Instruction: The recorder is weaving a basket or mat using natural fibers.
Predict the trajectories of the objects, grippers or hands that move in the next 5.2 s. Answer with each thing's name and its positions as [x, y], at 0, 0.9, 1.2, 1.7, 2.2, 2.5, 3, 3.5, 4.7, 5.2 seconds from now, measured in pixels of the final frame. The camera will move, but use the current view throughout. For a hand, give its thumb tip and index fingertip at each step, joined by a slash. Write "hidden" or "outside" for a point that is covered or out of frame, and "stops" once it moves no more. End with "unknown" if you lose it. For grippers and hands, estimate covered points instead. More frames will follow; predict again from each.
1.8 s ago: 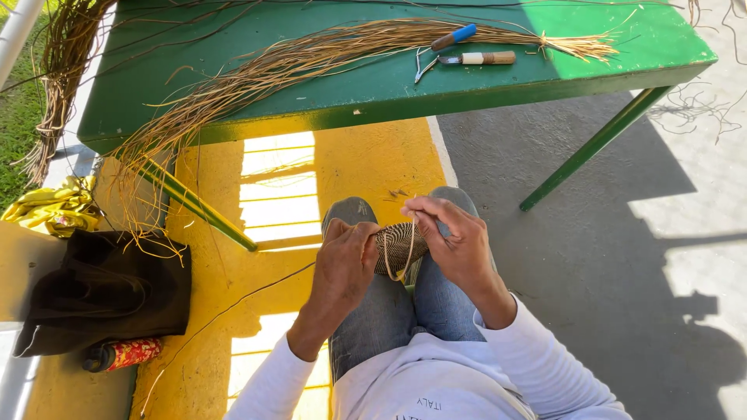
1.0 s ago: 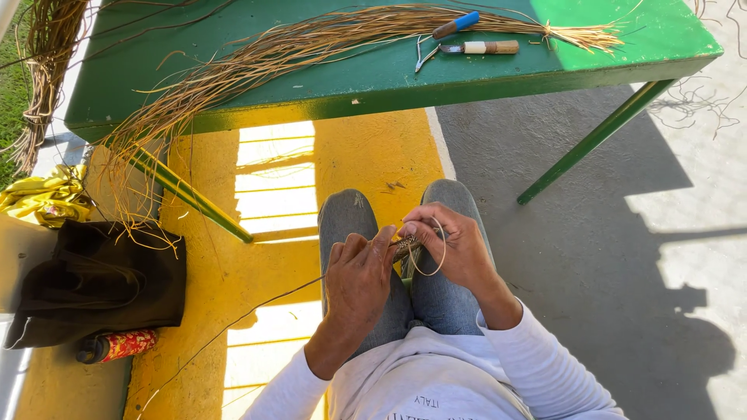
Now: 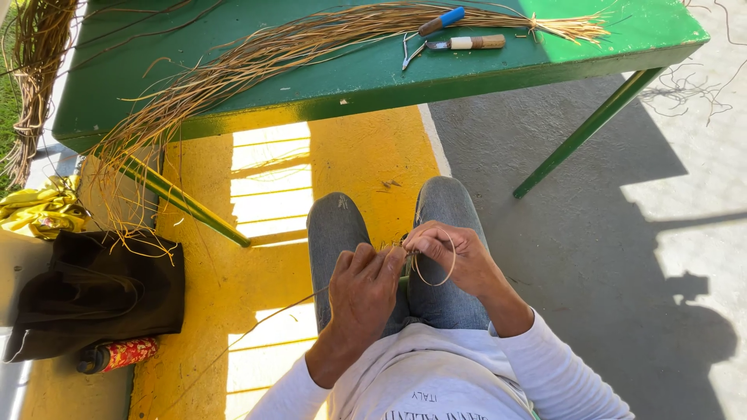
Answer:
small woven fiber basket piece: [409, 255] [406, 227] [404, 226] [407, 234] [402, 236] [401, 238] [395, 233] [400, 231] [397, 235] [395, 239]
short pale weaving strand: [452, 262] [419, 197] [420, 237] [450, 233] [442, 235] [442, 241] [405, 195] [398, 240] [418, 223] [416, 232]
left hand: [402, 260]/[400, 250] [396, 228]/[390, 226] [395, 227]/[386, 226] [393, 237]/[387, 228] [393, 240]/[388, 234] [395, 240]/[390, 234] [384, 230]/[380, 223] [386, 228]/[379, 225] [381, 237]/[378, 223] [384, 238]/[381, 227]
right hand: [422, 241]/[413, 245] [420, 238]/[418, 237] [470, 239]/[472, 245] [439, 198]/[432, 187] [406, 216]/[403, 209] [406, 223]/[401, 219] [413, 228]/[412, 216] [406, 250]/[408, 246] [396, 209]/[393, 200] [394, 220]/[390, 212]

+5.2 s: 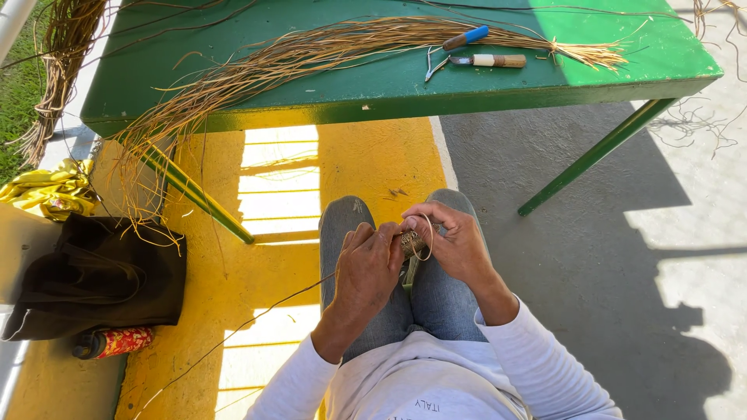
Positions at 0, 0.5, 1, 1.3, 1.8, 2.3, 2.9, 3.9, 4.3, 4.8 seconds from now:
small woven fiber basket piece: [410, 243] [405, 238] [402, 239] [412, 232] [413, 239] [410, 240] [407, 244] [422, 240] [448, 250] [429, 258]
short pale weaving strand: [431, 237] [413, 205] [408, 205] [403, 221] [438, 257] [432, 226] [422, 239] [489, 228] [501, 276] [486, 296]
left hand: [399, 241]/[397, 230] [393, 235]/[396, 219] [395, 229]/[394, 215] [395, 228]/[391, 222] [396, 235]/[394, 220] [396, 241]/[394, 225] [396, 241]/[395, 229] [221, 250]/[216, 254] [436, 246]/[434, 233] [419, 279]/[415, 267]
right hand: [410, 224]/[406, 216] [421, 226]/[423, 214] [410, 236]/[408, 232] [420, 248]/[422, 243] [466, 219]/[472, 207] [413, 211]/[409, 204] [406, 228]/[401, 223] [460, 203]/[456, 194] [471, 241]/[469, 232] [455, 274]/[452, 264]

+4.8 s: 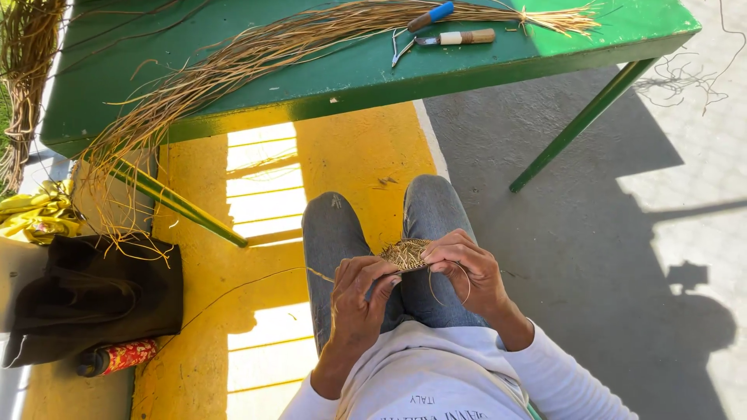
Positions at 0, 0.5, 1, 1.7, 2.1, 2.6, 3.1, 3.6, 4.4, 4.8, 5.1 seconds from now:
small woven fiber basket piece: [405, 254] [397, 257] [403, 254] [418, 241] [421, 224] [420, 230] [420, 233] [422, 230] [423, 228] [421, 228] [416, 228]
short pale weaving strand: [465, 288] [457, 296] [454, 293] [449, 274] [454, 229] [464, 143] [439, 207] [450, 211] [454, 211] [441, 206] [439, 190]
left hand: [397, 277]/[391, 265] [408, 275]/[384, 279] [407, 278]/[397, 267] [408, 253]/[409, 238] [415, 226]/[412, 219] [405, 224]/[414, 209] [403, 233]/[421, 211] [411, 224]/[412, 211] [412, 224]/[413, 216] [408, 226]/[417, 210] [402, 220]/[414, 202]
right hand: [432, 269]/[429, 259] [426, 270]/[424, 262] [423, 272]/[422, 263] [433, 246]/[430, 236] [419, 235]/[428, 226] [436, 200]/[441, 197] [435, 187]/[434, 173] [432, 199]/[432, 191] [435, 201]/[434, 193] [433, 200]/[424, 199] [431, 208]/[439, 175]

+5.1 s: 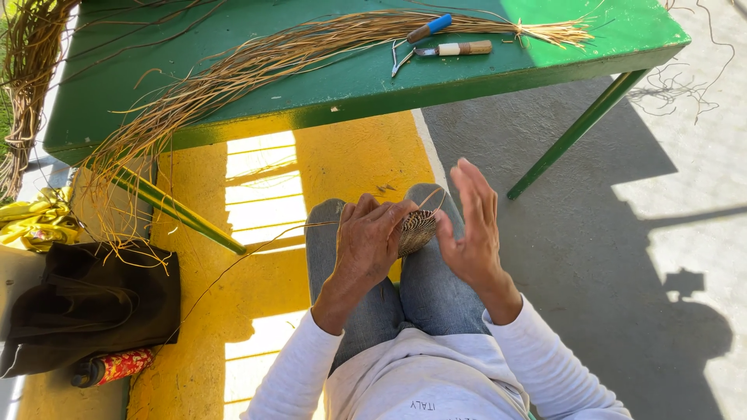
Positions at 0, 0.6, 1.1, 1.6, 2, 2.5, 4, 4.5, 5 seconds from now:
short pale weaving strand: [438, 194] [425, 221] [450, 230] [444, 221] [446, 222] [438, 218] [423, 198] [427, 232] [443, 220]
left hand: [402, 223]/[413, 205] [412, 218]/[412, 211] [416, 228]/[414, 221] [406, 233]/[411, 219] [406, 232]/[410, 219] [408, 233]/[416, 216] [407, 223]/[406, 214] [411, 228]/[406, 220] [406, 236]/[408, 223]
right hand: [430, 211]/[438, 179] [429, 219]/[433, 219] [485, 219]/[495, 212] [434, 204]/[429, 194] [428, 209]/[427, 199] [426, 213]/[419, 214] [418, 223]/[420, 218] [446, 230]/[448, 230] [450, 205]/[446, 191]

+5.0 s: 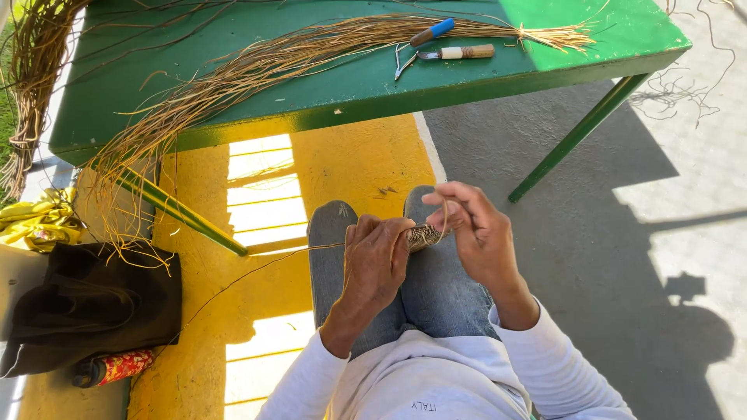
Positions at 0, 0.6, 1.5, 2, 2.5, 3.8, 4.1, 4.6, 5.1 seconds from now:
small woven fiber basket piece: [421, 236] [420, 235] [419, 245] [420, 251] [420, 232] stops
short pale weaving strand: [445, 220] [442, 228] [440, 238] [441, 247] [428, 204] [412, 241] [421, 241] [436, 220] [438, 225]
left hand: [408, 237]/[410, 223] [408, 239]/[407, 224] [415, 251]/[410, 238] [417, 261]/[413, 247] [404, 234]/[406, 220] [405, 229]/[403, 222] [407, 230]/[405, 220] [409, 237]/[407, 223] [412, 240]/[409, 228]
right hand: [452, 206]/[447, 192] [428, 216]/[425, 207] [426, 231]/[420, 236] [426, 242]/[418, 244] [429, 238]/[431, 231] [409, 271]/[411, 264] [426, 259]/[427, 254] [430, 208]/[427, 198] [430, 216]/[427, 207]

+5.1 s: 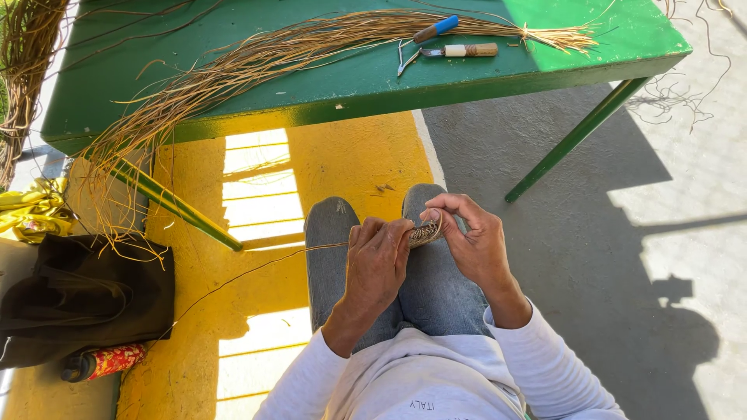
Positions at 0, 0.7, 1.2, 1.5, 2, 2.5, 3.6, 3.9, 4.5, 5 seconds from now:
small woven fiber basket piece: [423, 233] [418, 235] [424, 231] [430, 230] [431, 231] [414, 248] [415, 253] [416, 247] [406, 251] [414, 252]
short pale weaving strand: [440, 223] [432, 223] [432, 207] [429, 218] [427, 251] [449, 283] [436, 297] [434, 291] [429, 296] [436, 296]
left hand: [413, 238]/[411, 225] [413, 237]/[411, 227] [416, 231]/[412, 223] [419, 232]/[414, 225] [419, 234]/[416, 226] [425, 264]/[419, 250] [405, 258]/[400, 254] [412, 259]/[399, 247] [424, 272]/[399, 282] [423, 277]/[402, 272]
right hand: [432, 213]/[429, 204] [427, 218]/[419, 221] [420, 236]/[423, 233] [432, 249]/[427, 249] [445, 285]/[436, 278] [444, 258]/[442, 248] [444, 275]/[438, 261] [442, 268]/[437, 258] [443, 266]/[442, 258] [447, 274]/[450, 248]

